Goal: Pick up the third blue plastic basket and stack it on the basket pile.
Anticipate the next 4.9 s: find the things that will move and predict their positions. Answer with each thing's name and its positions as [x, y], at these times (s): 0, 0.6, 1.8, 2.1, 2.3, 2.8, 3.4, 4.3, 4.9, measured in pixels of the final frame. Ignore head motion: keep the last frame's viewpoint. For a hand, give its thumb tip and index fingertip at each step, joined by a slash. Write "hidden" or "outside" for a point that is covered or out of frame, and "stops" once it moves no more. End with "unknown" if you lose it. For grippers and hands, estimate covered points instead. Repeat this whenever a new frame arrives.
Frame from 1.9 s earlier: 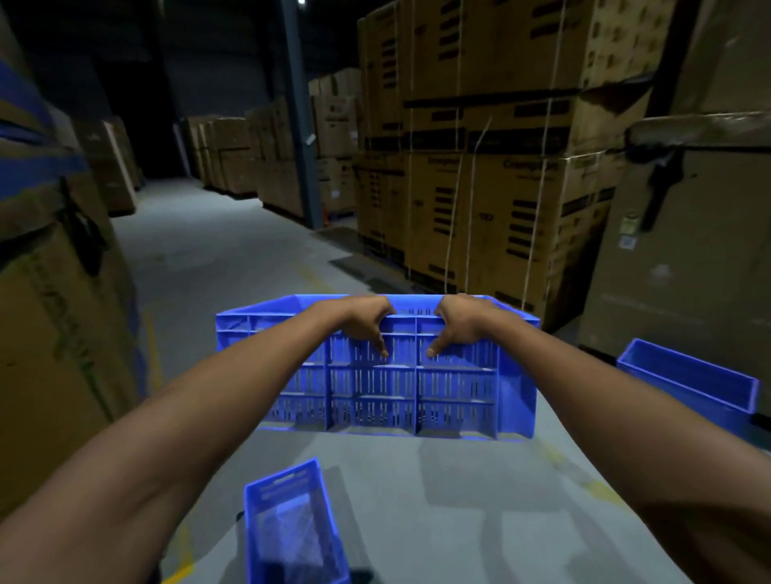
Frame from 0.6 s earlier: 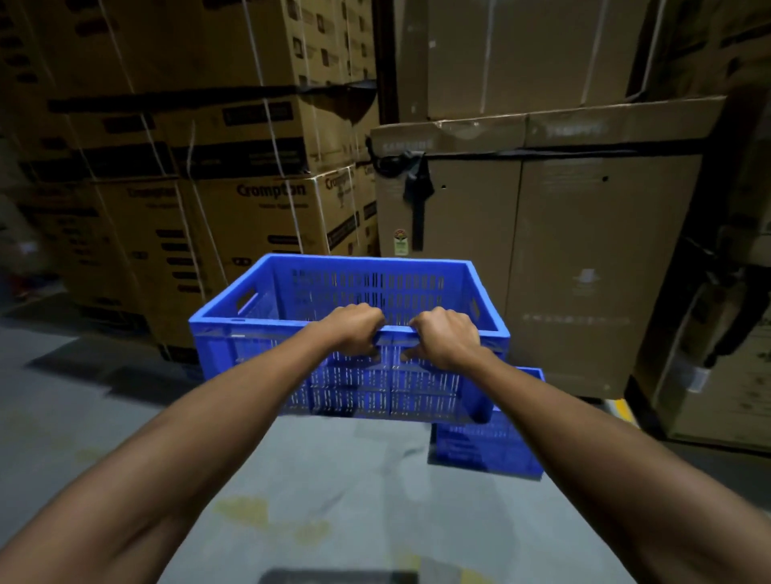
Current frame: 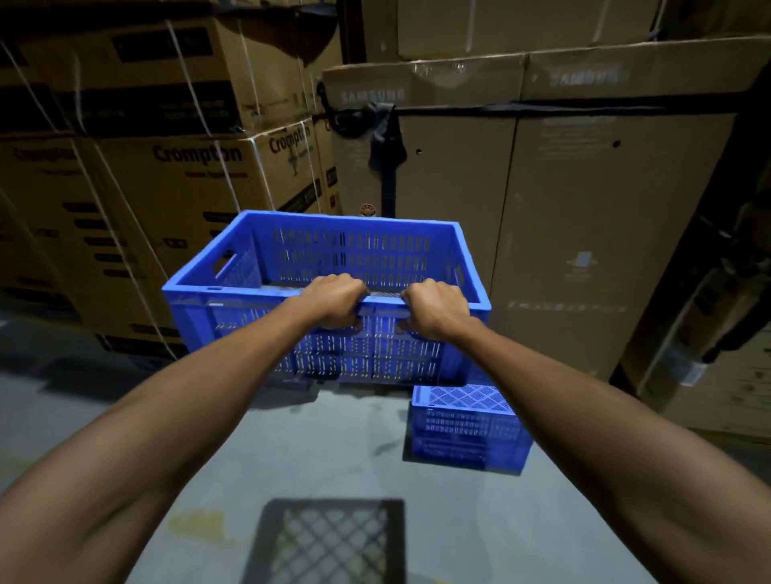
blue plastic basket: [335, 299] [352, 319] [387, 363] [390, 363] [399, 365] [428, 367] [450, 370] [476, 370] [477, 372]
left hand: [361, 326]/[356, 310] [367, 339]/[365, 332] [400, 378]/[401, 370] [403, 378]/[401, 370] [413, 380]/[410, 371] [445, 383]/[442, 374] [469, 374]/[450, 379] [497, 371]/[480, 371] [492, 371]/[476, 378]
right hand: [396, 328]/[412, 315] [386, 340]/[393, 332] [415, 379]/[422, 372] [418, 379]/[425, 372] [427, 380]/[435, 373] [451, 382]/[467, 377] [471, 387]/[491, 378] [503, 371]/[521, 384] [514, 366]/[519, 376]

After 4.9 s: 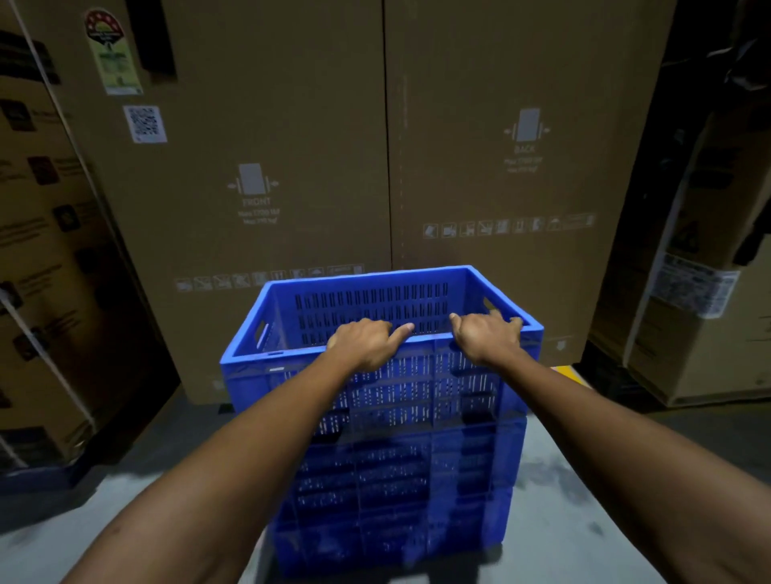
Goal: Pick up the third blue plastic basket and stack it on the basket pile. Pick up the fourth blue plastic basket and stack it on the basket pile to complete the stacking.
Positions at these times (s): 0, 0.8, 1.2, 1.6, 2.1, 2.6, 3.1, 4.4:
left hand: [412, 327]/[380, 355] [262, 334]/[256, 317] [339, 331]/[322, 313] [313, 211]/[299, 182] outside unknown
right hand: [454, 314]/[467, 338] [256, 353]/[263, 337] [351, 330]/[363, 319] [319, 226]/[348, 197] outside unknown

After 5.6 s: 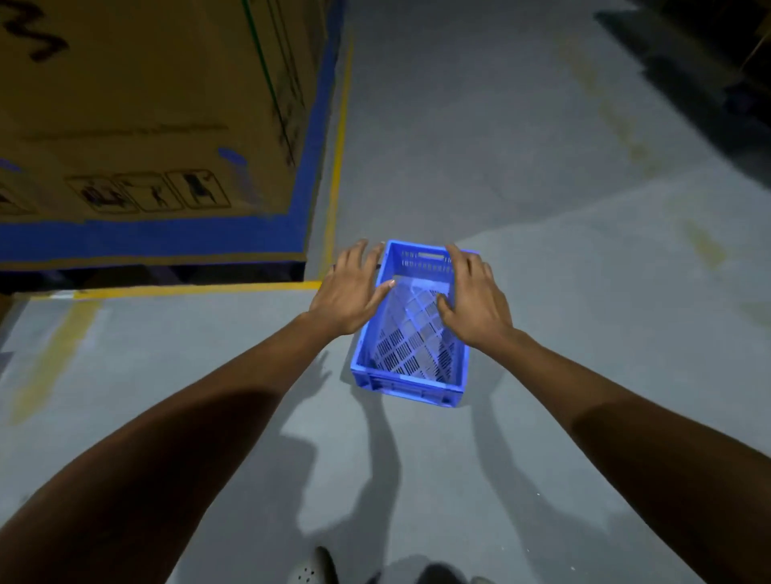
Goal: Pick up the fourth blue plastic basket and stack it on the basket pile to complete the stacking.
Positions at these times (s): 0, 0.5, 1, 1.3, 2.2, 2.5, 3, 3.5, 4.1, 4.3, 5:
blue plastic basket: [416, 323] [416, 323] [420, 330] [440, 342] [438, 346] [442, 340] [453, 203] outside hidden hidden hidden
left hand: [393, 278]/[376, 244] [391, 341]/[379, 313] [369, 349]/[370, 321] [398, 357]/[394, 346] [427, 363]/[439, 323] [419, 342]/[439, 286] [448, 139]/[495, 22] unknown
right hand: [440, 294]/[453, 243] [390, 348]/[399, 318] [383, 396]/[391, 384] [384, 396]/[387, 382] [470, 365]/[470, 350] [500, 349]/[501, 333] [557, 147]/[613, 104] unknown

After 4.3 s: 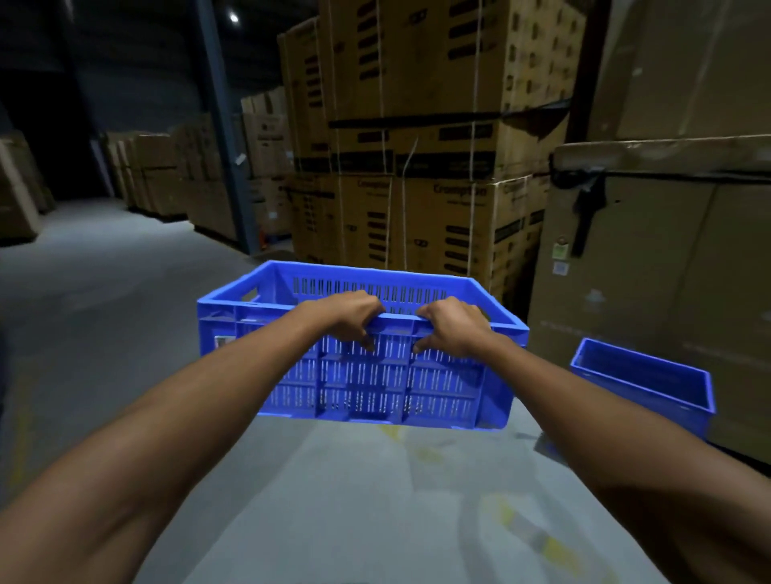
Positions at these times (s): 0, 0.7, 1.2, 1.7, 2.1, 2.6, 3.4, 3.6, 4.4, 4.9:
blue plastic basket: [364, 341] [469, 267] [514, 255] [531, 259] [545, 269] [548, 316] [564, 324] [578, 327] [621, 339] [643, 344]
left hand: [374, 348]/[373, 329] [471, 267]/[475, 259] [521, 258]/[522, 249] [536, 270]/[537, 264] [547, 282]/[547, 278] [552, 327]/[556, 325] [570, 337]/[573, 335] [583, 340]/[586, 338] [626, 352]/[630, 350] [650, 356]/[654, 355]
right hand: [411, 348]/[421, 330] [494, 273]/[507, 265] [539, 260]/[549, 254] [551, 268]/[557, 266] [561, 282]/[566, 280] [566, 328]/[569, 327] [584, 339]/[589, 336] [598, 343]/[603, 339] [643, 357]/[651, 354] [670, 364]/[678, 361]

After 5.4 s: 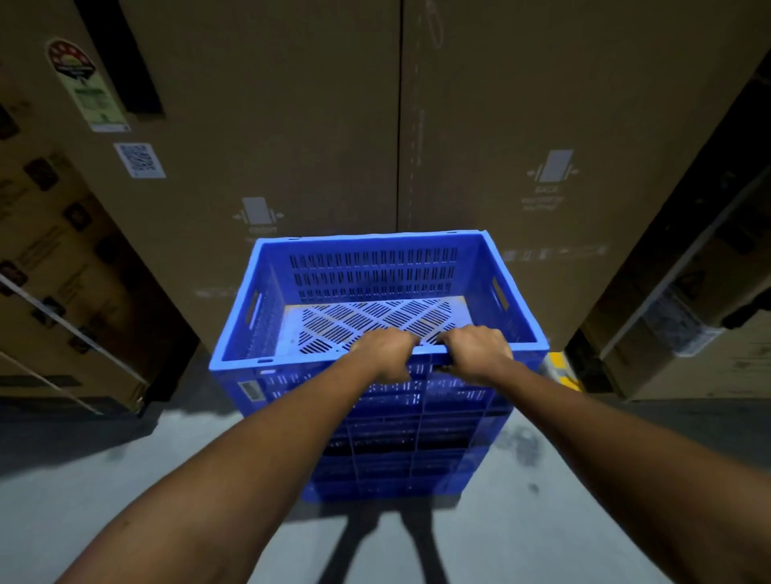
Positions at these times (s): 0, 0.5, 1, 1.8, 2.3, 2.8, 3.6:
left hand: [406, 372]/[411, 345] [261, 325]/[254, 300] [256, 328]/[247, 303] [413, 322]/[404, 311] [413, 317]/[403, 313] [502, 333]/[485, 305] [481, 302]/[463, 256]
right hand: [431, 365]/[437, 340] [253, 389]/[267, 324] [243, 399]/[254, 328] [389, 383]/[398, 326] [388, 372]/[399, 317] [480, 362]/[490, 303] [462, 364]/[468, 281]

